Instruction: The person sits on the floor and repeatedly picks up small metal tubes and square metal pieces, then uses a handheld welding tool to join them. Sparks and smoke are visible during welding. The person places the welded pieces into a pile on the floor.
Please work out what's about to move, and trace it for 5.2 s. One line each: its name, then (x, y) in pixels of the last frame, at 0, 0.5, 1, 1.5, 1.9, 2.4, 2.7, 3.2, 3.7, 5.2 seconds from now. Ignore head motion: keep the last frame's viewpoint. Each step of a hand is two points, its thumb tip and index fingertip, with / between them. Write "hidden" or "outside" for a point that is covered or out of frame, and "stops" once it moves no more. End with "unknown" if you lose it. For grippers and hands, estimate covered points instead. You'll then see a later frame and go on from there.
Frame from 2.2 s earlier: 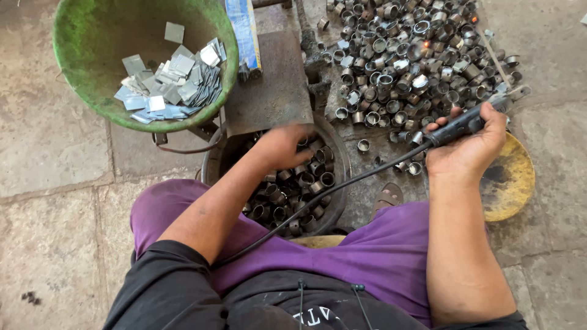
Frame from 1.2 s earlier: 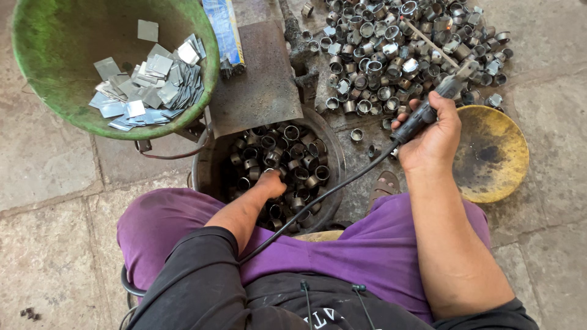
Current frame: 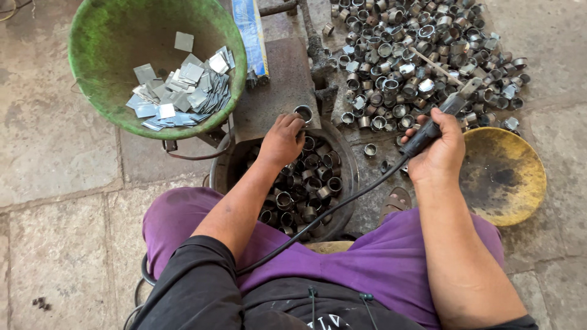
black welding electrode holder: (440, 119) (442, 129) (432, 125) (431, 125) (428, 125) (424, 125) (415, 126) (402, 126) (389, 123) (351, 138)
square metal piece: hidden hidden hidden hidden hidden (204, 105) (232, 92) (304, 116) (304, 114) (308, 113)
left hand: (302, 134)/(303, 122) (242, 94)/(229, 85) (208, 101)/(193, 97) (208, 106)/(195, 106) (209, 113)/(202, 109) (212, 118)/(211, 109) (235, 100)/(228, 85) (302, 129)/(298, 109) (304, 128)/(296, 99) (308, 129)/(301, 119)
right hand: (439, 114)/(434, 113) (443, 117)/(439, 117) (431, 118)/(427, 119) (430, 119)/(428, 119) (424, 121)/(423, 119) (417, 124)/(418, 121) (410, 123)/(412, 122) (397, 123)/(398, 123) (370, 136)/(390, 120) (335, 155)/(356, 123)

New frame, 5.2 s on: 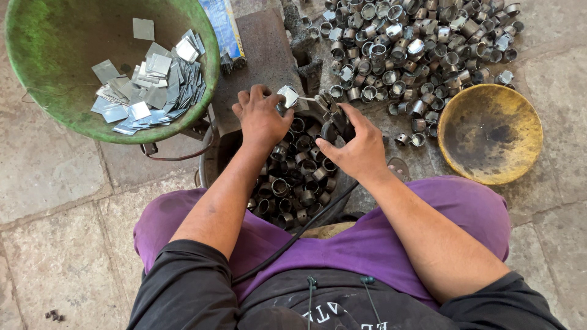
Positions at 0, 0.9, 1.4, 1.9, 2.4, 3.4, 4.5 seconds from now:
black welding electrode holder: (335, 121) (336, 122) (345, 117) (355, 121) (331, 130) (332, 131) (317, 127)
left hand: (290, 113)/(281, 102) (290, 113)/(281, 102) (290, 115)/(282, 104) (289, 116)/(281, 103) (287, 117)/(281, 104) (284, 114)/(270, 96) (250, 74)/(241, 59)
right hand: (319, 141)/(339, 104) (320, 141)/(341, 106) (328, 133)/(350, 112) (344, 120)/(357, 109) (318, 147)/(340, 121) (318, 148)/(336, 127) (301, 149)/(327, 117)

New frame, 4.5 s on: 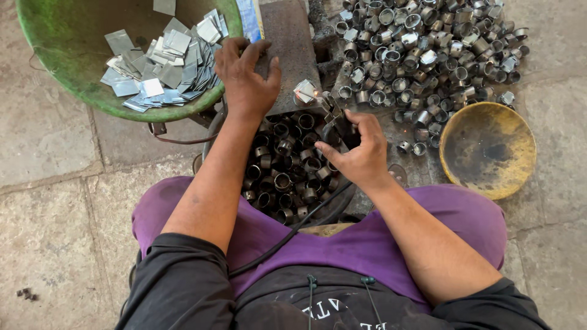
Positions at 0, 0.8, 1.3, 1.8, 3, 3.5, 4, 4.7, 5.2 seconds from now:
black welding electrode holder: (338, 124) (334, 126) (338, 123) (435, 99) (473, 119) (447, 103) (401, 82) (357, 87) (389, 91)
short metal tube: hidden hidden hidden hidden hidden (286, 180) (315, 124) (309, 89) (298, 94)
left hand: (274, 62)/(268, 45) (274, 59)/(268, 41) (272, 58)/(266, 39) (290, 99)/(291, 54) (331, 141)/(333, 123) (284, 200)/(283, 190) (308, 137)/(304, 123) (300, 100)/(292, 83) (294, 95)/(289, 87)
right hand: (318, 144)/(349, 116) (314, 144)/(342, 116) (317, 139)/(347, 111) (454, 81)/(437, 85) (497, 100)/(483, 103) (457, 89)/(449, 92) (374, 100)/(413, 72) (343, 118)/(375, 74) (370, 107)/(395, 88)

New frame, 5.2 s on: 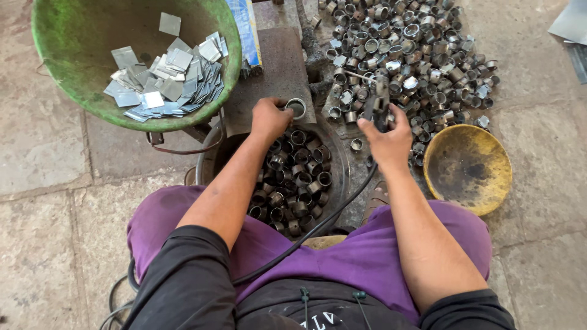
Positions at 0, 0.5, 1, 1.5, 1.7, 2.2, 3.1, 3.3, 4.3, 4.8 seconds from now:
black welding electrode holder: (379, 108) (378, 118) (378, 121) (383, 122) (386, 120) (383, 122) (381, 111) (380, 111) (364, 121) (365, 116)
square metal piece: hidden hidden hidden hidden hidden (298, 107) (283, 102) (279, 99) (289, 105) (287, 104)
left hand: (291, 111)/(286, 104) (252, 82)/(237, 75) (167, 101)/(164, 89) (176, 100)/(168, 91) (176, 86)/(179, 82) (290, 104)/(290, 99) (280, 114)/(276, 95) (280, 111)/(273, 92) (287, 119)/(278, 94) (287, 117)/(280, 103)
right hand: (362, 122)/(384, 105) (374, 116)/(374, 119) (375, 116)/(375, 120) (381, 111)/(381, 109) (384, 111)/(385, 111) (379, 117)/(382, 111) (373, 125)/(387, 106) (369, 126)/(387, 106) (346, 142)/(373, 113) (358, 118)/(367, 112)

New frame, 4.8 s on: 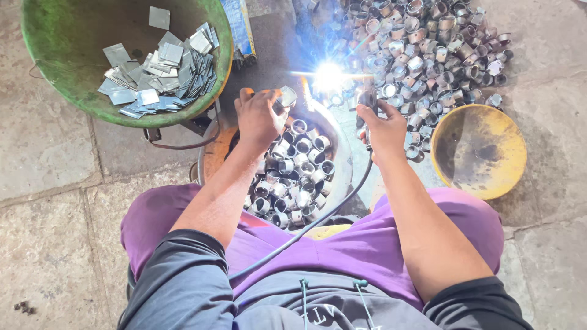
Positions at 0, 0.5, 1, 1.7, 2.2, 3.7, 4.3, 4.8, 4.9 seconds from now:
black welding electrode holder: (368, 105) (361, 107) (364, 105) (380, 101) (349, 131) (341, 133) (353, 120) (306, 147) (306, 147)
left hand: (286, 110)/(279, 95) (285, 111)/(279, 104) (285, 113)/(279, 103) (284, 125)/(281, 106) (286, 127)/(285, 105) (276, 122)/(274, 111) (268, 74)/(255, 51) (236, 46)/(224, 31) (235, 46)/(223, 31)
right hand: (360, 108)/(370, 101) (345, 116)/(371, 96) (357, 107)/(367, 100) (365, 103)/(384, 95) (333, 154)/(354, 117) (328, 157)/(345, 122) (348, 132)/(359, 104) (313, 162)/(313, 140) (312, 162)/(312, 139)

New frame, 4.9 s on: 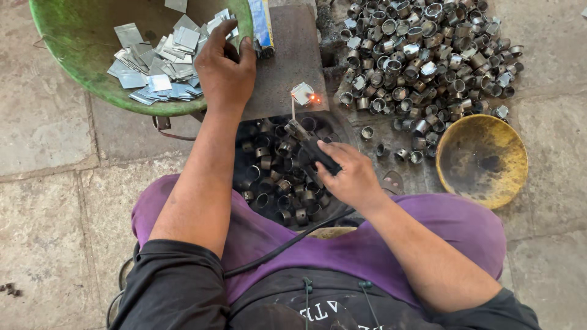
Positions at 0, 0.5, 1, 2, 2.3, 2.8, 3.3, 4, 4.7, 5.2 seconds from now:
black welding electrode holder: (314, 149) (315, 150) (421, 103) (464, 116) (493, 121) (478, 113) (452, 113) (446, 120) (433, 116) (428, 119)
short metal tube: (303, 97) (303, 97) (303, 97) (354, 121) hidden hidden hidden hidden hidden hidden
square metal piece: (303, 93) (303, 93) (303, 93) (357, 118) hidden hidden hidden hidden hidden hidden
short metal tube: hidden hidden hidden hidden hidden (334, 142) (319, 98) (308, 101) stops
left hand: (246, 40)/(235, 24) (246, 41)/(234, 21) (284, 81)/(279, 34) (340, 138)/(342, 100) (303, 203)/(299, 192) (329, 158)/(326, 143) (312, 110)/(305, 98) (276, 97)/(269, 78) (193, 90)/(191, 85) (218, 64)/(217, 63)
right hand: (318, 165)/(320, 142) (318, 164)/(320, 140) (433, 106)/(425, 93) (493, 111)/(467, 104) (533, 113)/(491, 110) (511, 104)/(480, 107) (474, 105)/(454, 109) (466, 108)/(446, 106) (450, 105)/(434, 109) (445, 109)/(429, 114)

